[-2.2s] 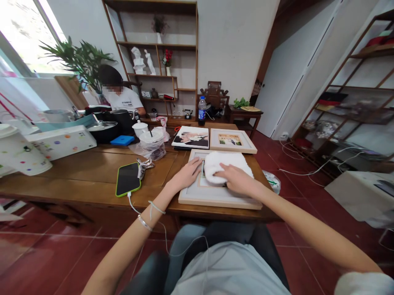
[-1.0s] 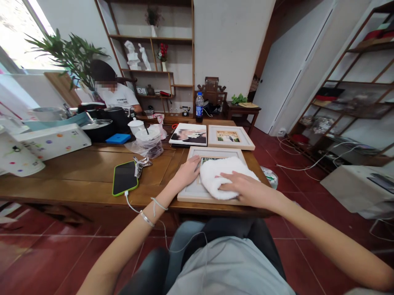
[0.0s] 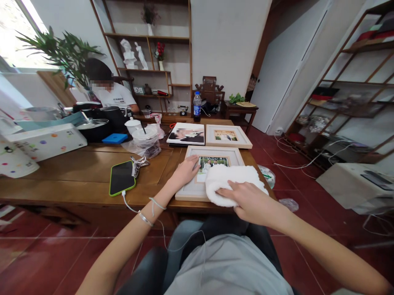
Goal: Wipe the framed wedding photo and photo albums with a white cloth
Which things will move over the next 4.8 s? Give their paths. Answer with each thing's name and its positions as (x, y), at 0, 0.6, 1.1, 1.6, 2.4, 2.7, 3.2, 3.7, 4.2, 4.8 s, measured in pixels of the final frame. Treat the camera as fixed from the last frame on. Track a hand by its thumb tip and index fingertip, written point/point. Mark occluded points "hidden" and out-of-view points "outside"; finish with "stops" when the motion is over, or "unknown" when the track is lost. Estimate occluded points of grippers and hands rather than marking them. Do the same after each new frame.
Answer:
white cloth: (234, 184) (229, 159) (225, 173) (224, 155) (228, 148) (223, 155) (211, 167) (215, 177) (252, 176) (205, 142)
left hand: (200, 165)/(201, 159) (200, 166)/(201, 159) (199, 164)/(201, 159) (196, 163)/(201, 159) (190, 167)/(200, 158) (191, 166)/(200, 158) (196, 169)/(203, 162) (195, 167)/(201, 160) (197, 165)/(201, 159) (200, 167)/(203, 162)
right hand: (239, 204)/(218, 193) (228, 173)/(214, 165) (227, 191)/(210, 180) (225, 168)/(212, 162) (229, 161)/(216, 154) (223, 167)/(209, 164) (205, 184)/(196, 176) (207, 195)/(201, 190) (261, 193)/(241, 190) (211, 153)/(195, 147)

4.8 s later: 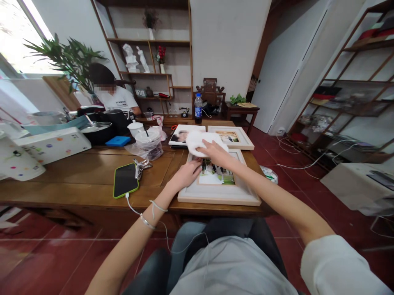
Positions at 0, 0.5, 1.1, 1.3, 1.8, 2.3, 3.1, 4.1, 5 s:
white cloth: (206, 143) (240, 151) (238, 152) (235, 150) (234, 187) (233, 152) (225, 180) (226, 182) (229, 187)
right hand: (213, 155)/(197, 149) (243, 160)/(228, 158) (241, 162)/(226, 156) (238, 159)/(225, 153) (243, 203)/(220, 195) (236, 167)/(222, 155) (230, 195)/(209, 186) (232, 204)/(210, 194) (226, 206)/(211, 196)

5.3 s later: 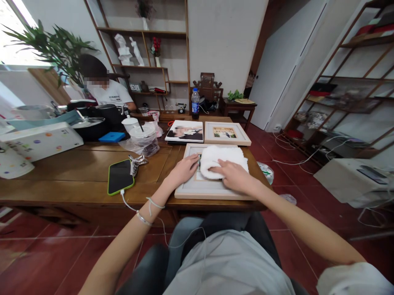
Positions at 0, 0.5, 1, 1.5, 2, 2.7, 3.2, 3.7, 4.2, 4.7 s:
white cloth: (223, 161) (224, 161) (225, 173) (219, 156) (225, 177) (213, 171) (250, 174) (205, 142) (240, 148) (215, 179)
right hand: (227, 175)/(209, 169) (224, 173)/(213, 170) (227, 188)/(211, 182) (219, 167)/(206, 167) (236, 194)/(214, 192) (217, 184)/(199, 187) (266, 181)/(248, 187) (211, 149)/(198, 146) (243, 156)/(230, 157) (211, 199)/(197, 192)

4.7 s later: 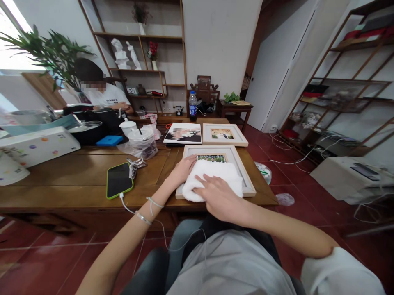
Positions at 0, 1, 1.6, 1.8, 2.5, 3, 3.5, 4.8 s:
white cloth: (214, 179) (236, 149) (237, 179) (231, 181) (220, 154) (244, 171) (264, 161) (250, 177)
left hand: (195, 162)/(199, 158) (198, 164)/(200, 159) (197, 163)/(200, 158) (197, 164)/(200, 158) (198, 164)/(202, 158) (189, 161)/(187, 150) (189, 159)/(182, 153) (186, 152)/(185, 155)
right hand: (210, 200)/(196, 193) (240, 160)/(227, 154) (232, 196)/(217, 190) (229, 201)/(212, 191) (220, 167)/(205, 161) (262, 184)/(255, 186) (277, 176)/(269, 176) (257, 182)/(255, 188)

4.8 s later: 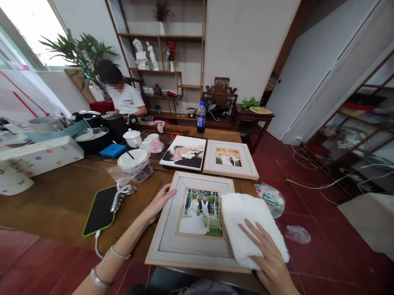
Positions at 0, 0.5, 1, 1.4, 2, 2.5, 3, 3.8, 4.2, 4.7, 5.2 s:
white cloth: (252, 228) (247, 248) (236, 240) stops
framed garden wedding photo: (201, 216) (183, 196) (188, 145) (218, 145) (233, 152) (231, 154) stops
white album with couple portrait cover: (185, 152) (185, 152) (185, 152) (185, 152) (185, 152) (185, 152) (185, 152) (185, 152) (185, 152) (185, 151) (173, 132)
left hand: (177, 189)/(178, 186) (151, 175)/(147, 161) (160, 123)/(152, 111) (194, 127)/(193, 125) (213, 144)/(213, 143) (212, 146)/(210, 145) (211, 146)/(209, 144) (207, 152)/(206, 149) (178, 154)/(168, 153) (173, 144)/(165, 149) (162, 120)/(153, 123)
right hand: (257, 256)/(253, 266) (252, 281)/outside (237, 192)/(233, 181) (245, 163)/(244, 162) (257, 162)/(258, 161) (253, 163)/(253, 162) (254, 165)/(252, 165) (252, 165)/(250, 165) (251, 166)/(254, 160) (242, 196)/(241, 177) (243, 207)/(239, 187)

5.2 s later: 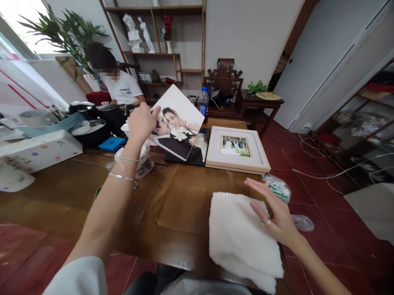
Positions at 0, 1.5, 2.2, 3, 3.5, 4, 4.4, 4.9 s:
white cloth: (244, 238) (241, 247) (165, 214) (169, 209) (154, 185) (172, 201) (173, 199) (170, 198)
white album with couple portrait cover: (172, 123) (217, 195) (236, 215) (241, 216) (234, 219) (226, 216) (219, 211) (217, 211)
left hand: (159, 109)/(149, 112) (215, 267)/(220, 237) (142, 215)/(142, 197) (157, 218)/(153, 211) (150, 222)/(149, 227) (168, 225)/(177, 216) (171, 224)/(182, 217) (172, 222)/(176, 228)
right hand: (252, 206)/(248, 185) (252, 198)/(249, 185) (271, 218)/(265, 204) (272, 220)/(271, 207) (264, 220)/(261, 204) (254, 216)/(255, 203) (246, 208)/(251, 209) (245, 206)/(251, 208)

